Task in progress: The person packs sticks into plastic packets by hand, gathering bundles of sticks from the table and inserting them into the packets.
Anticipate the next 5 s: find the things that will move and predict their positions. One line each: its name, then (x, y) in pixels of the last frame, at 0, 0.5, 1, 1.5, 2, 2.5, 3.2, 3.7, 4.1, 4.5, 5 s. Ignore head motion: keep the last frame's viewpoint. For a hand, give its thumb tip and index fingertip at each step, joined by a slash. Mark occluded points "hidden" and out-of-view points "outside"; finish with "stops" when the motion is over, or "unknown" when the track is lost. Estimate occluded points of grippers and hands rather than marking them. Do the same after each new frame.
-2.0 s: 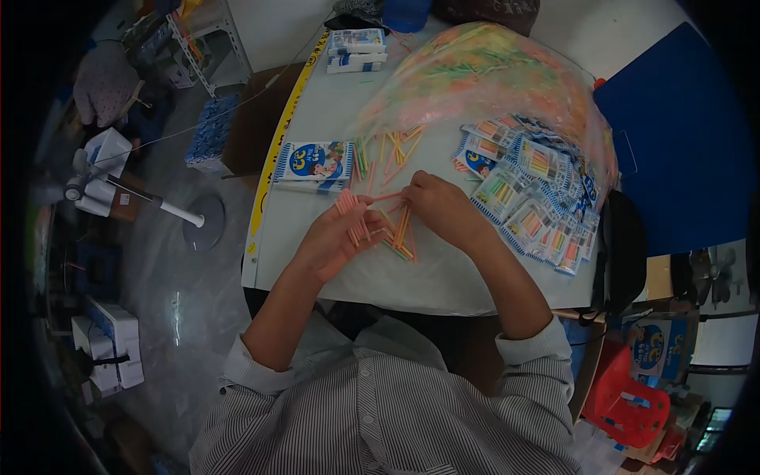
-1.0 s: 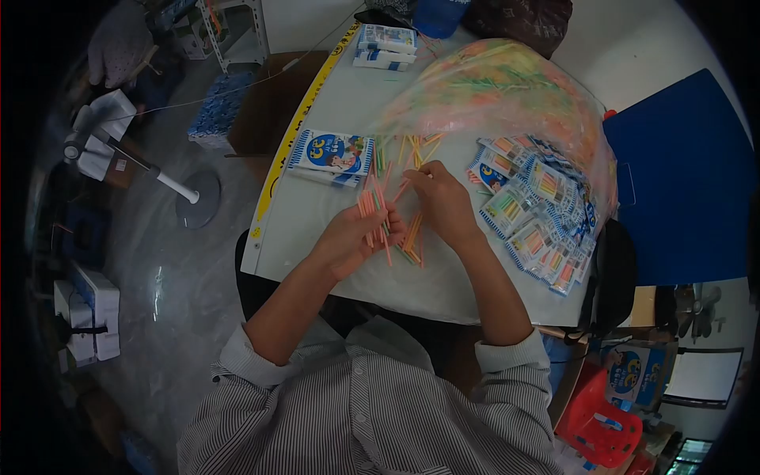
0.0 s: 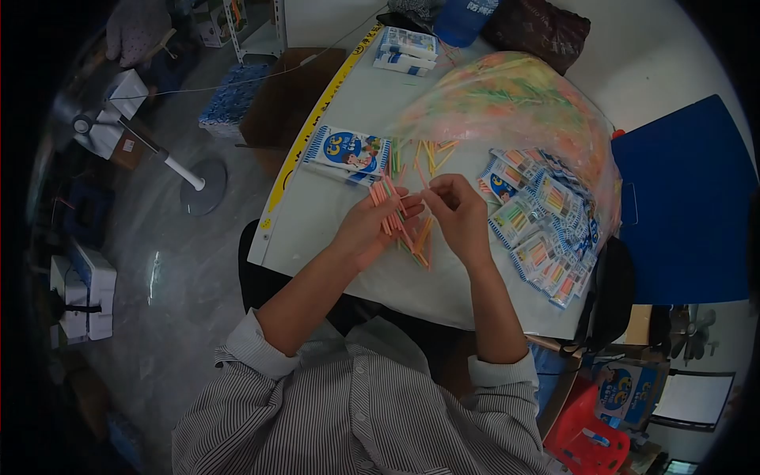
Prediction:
bundle of pink sticks: (387, 205) (378, 183) (392, 205) (394, 204) (382, 212) (380, 210) (403, 219) (391, 199) (382, 197) (382, 202) (383, 205)
left hand: (394, 195)/(405, 191) (380, 170)/(390, 163) (396, 190)/(407, 184) (402, 202)/(414, 200) (393, 209)/(404, 209) (389, 201)/(400, 200) (414, 230)/(424, 229) (402, 205)/(413, 206) (392, 202)/(402, 208) (393, 205)/(396, 218) (394, 210)/(398, 222)
right hand: (428, 194)/(428, 187) (421, 217)/(420, 206) (426, 220)/(427, 199) (454, 192)/(432, 168) (449, 191)/(448, 182) (428, 209)/(431, 202) (442, 193)/(418, 175) (406, 195)/(406, 188) (403, 190)/(405, 181) (399, 195)/(397, 186) (398, 197)/(395, 192)

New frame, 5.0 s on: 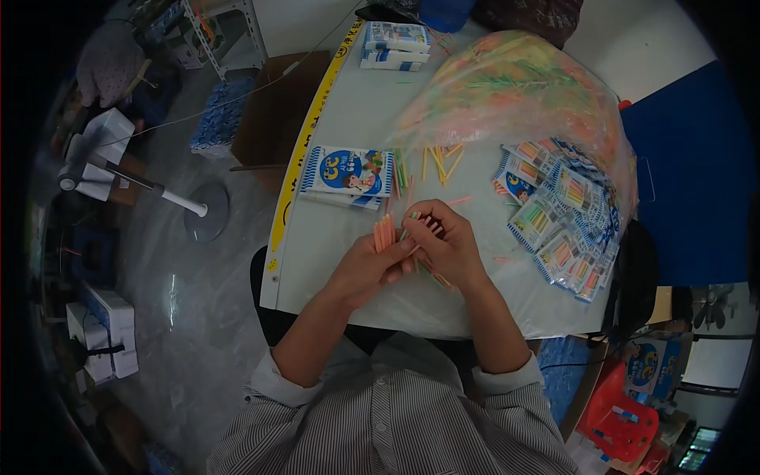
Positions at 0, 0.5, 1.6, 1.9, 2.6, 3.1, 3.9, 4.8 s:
bundle of pink sticks: (394, 233) (400, 237) (404, 243) (401, 247) (389, 239) (380, 246) (421, 269) (468, 312)
left hand: (408, 237)/(413, 248) (412, 243)/(417, 254) (414, 249)/(422, 255) (415, 252)/(422, 262) (400, 237)/(414, 242) (392, 234)/(406, 228) (423, 291)/(436, 289) (385, 283)/(396, 274)
right hand: (410, 223)/(407, 217) (407, 230)/(400, 220) (402, 236)/(401, 233) (400, 238)/(393, 227) (469, 201)/(468, 194) (417, 271)/(417, 258) (416, 276)/(396, 293) (466, 313)/(469, 301)

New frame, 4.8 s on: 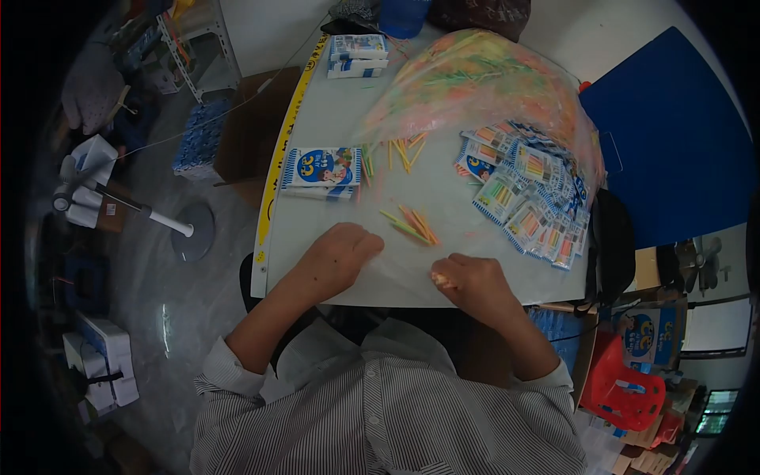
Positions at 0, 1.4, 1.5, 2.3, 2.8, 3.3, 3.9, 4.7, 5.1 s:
bundle of pink sticks: (442, 279) (448, 269) (448, 269) (438, 269) (438, 271) (434, 271) (439, 270) (424, 229) (414, 233)
blue and white plastic packet: (323, 167) (323, 167) (323, 167) (330, 165) (331, 167) (330, 168) (328, 165) (377, 209) (356, 217)
left hand: (362, 258)/(371, 248) (327, 183)/(327, 171) (321, 180)/(321, 169) (328, 189)/(326, 163) (311, 167)/(310, 160) (311, 169)/(309, 172) (306, 160)/(301, 153) (380, 243)/(357, 220) (355, 237)/(343, 223)
right hand: (440, 280)/(442, 268) (436, 270)/(437, 258) (434, 270)/(436, 260) (427, 269)/(429, 259) (428, 273)/(431, 261) (426, 274)/(428, 263) (430, 269)/(431, 258) (388, 236)/(408, 234) (372, 245)/(385, 237)

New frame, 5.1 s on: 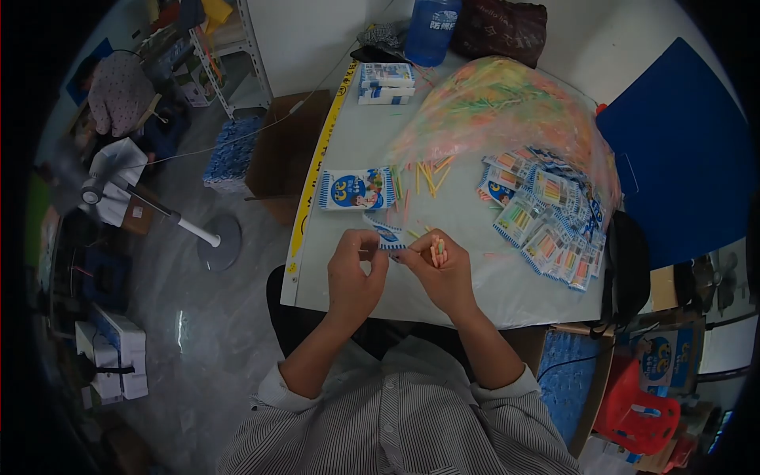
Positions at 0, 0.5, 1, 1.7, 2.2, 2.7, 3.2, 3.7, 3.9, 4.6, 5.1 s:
bundle of pink sticks: (438, 251) (414, 252) (435, 228) (425, 246) hidden hidden hidden hidden hidden hidden hidden
blue and white plastic packet: (386, 234) (402, 204) (395, 229) (418, 241) (402, 232) (416, 248) (522, 198) (529, 193) (523, 198) stops
left hand: (384, 252)/(374, 239) (385, 245)/(372, 224) (381, 235)/(380, 222) (413, 246)/(413, 232) (386, 226)/(388, 225) (414, 277)/(407, 228) (387, 245)/(385, 236) (389, 250)/(388, 243) stops
right hand: (399, 260)/(412, 254) (402, 245)/(410, 237) (418, 228)/(421, 227) (424, 268)/(441, 240) (414, 253)/(421, 193) (443, 250)/(441, 239) (541, 189)/(545, 187) (540, 185)/(546, 183) (492, 204)/(494, 201) (492, 188)/(488, 183) (462, 205)/(466, 203)

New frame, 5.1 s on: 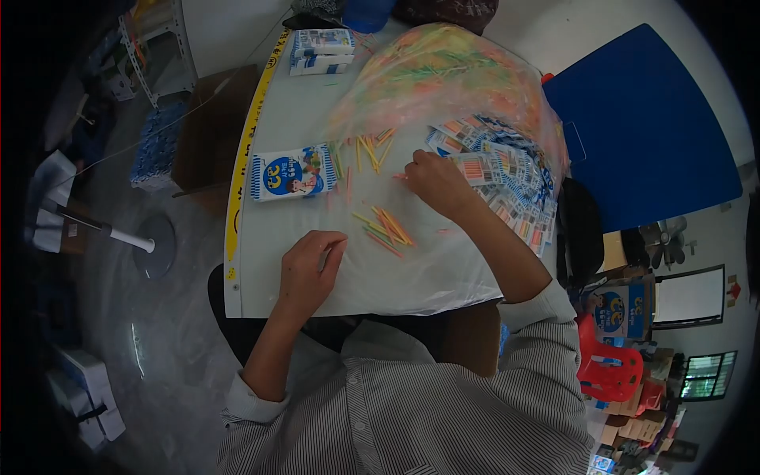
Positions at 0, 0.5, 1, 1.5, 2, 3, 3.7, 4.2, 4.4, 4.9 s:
bunch of pink and orange sticks: (401, 179) (405, 189) (405, 189) (419, 192) (414, 187) (397, 218) (363, 227) (364, 228) (369, 228) (339, 234)
bunch of orange, yellow and green sticks: (385, 230) (385, 230) (385, 230) (385, 230) (385, 230) (385, 230) (385, 230) (385, 230) (385, 230) (366, 232)
left hand: (340, 245)/(339, 239) (341, 247)/(340, 238) (348, 238)/(348, 230) (403, 196)/(401, 185) (394, 200)/(396, 191) (398, 223)/(404, 233) (371, 230)/(379, 234) (373, 229)/(382, 233) (378, 228)/(386, 234) (349, 232)/(361, 237)
right hand: (410, 181)/(414, 178) (561, 306)/(547, 295) (583, 361)/(577, 353) (600, 330)/(596, 325) (473, 195)/(471, 191) (432, 224)/(434, 223) (469, 226)/(468, 224) (453, 232)/(454, 230) (444, 223)/(444, 217) (389, 242)/(395, 232)

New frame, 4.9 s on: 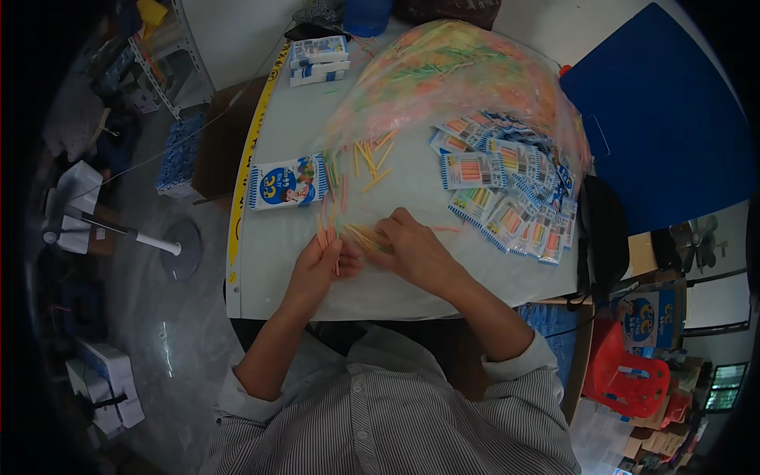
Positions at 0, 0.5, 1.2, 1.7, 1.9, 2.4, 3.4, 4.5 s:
bunch of pink and orange sticks: (328, 241) (319, 246) (355, 215) (354, 203) (342, 209) (312, 202) (319, 204) (344, 236)
bunch of orange, yellow and green sticks: (366, 237) (370, 235) (379, 206) (368, 219) (357, 221) (334, 214) (341, 219) (366, 238)
left hand: (338, 238)/(352, 244) (329, 243)/(341, 247) (368, 221)/(383, 218) (366, 209)/(380, 206) (355, 209)/(368, 206) (318, 190)/(331, 181) (328, 196)/(341, 189) (358, 234)/(373, 234)
right hand: (379, 248)/(386, 238) (372, 247)/(382, 237) (368, 207)/(371, 196) (364, 187)/(352, 178) (370, 178)/(360, 170) (386, 211)/(385, 202) (393, 175)/(391, 167) (379, 190)/(358, 183)

